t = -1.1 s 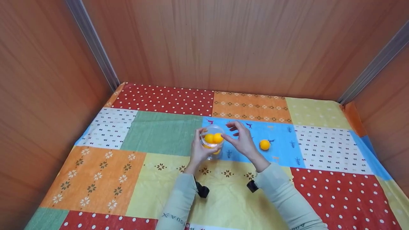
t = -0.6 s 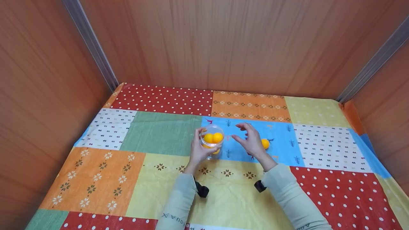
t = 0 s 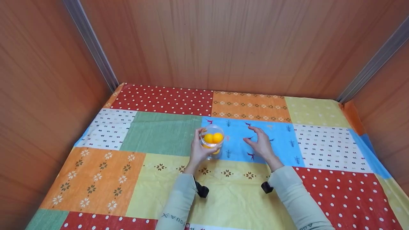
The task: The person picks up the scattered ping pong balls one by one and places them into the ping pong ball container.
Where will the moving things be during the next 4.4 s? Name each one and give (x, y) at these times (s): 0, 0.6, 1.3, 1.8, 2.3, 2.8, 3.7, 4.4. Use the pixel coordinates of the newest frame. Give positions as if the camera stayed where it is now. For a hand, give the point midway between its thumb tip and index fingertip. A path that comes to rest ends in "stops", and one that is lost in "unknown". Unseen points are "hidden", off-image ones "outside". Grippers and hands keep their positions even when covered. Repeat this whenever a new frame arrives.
orange ping pong ball: (264, 144) (264, 144) (262, 143) (261, 144) (254, 142) (245, 139) (222, 131) hidden
right hand: (243, 133) (253, 137) (257, 142) (257, 143) (250, 142) (240, 138) (217, 130) (215, 131)

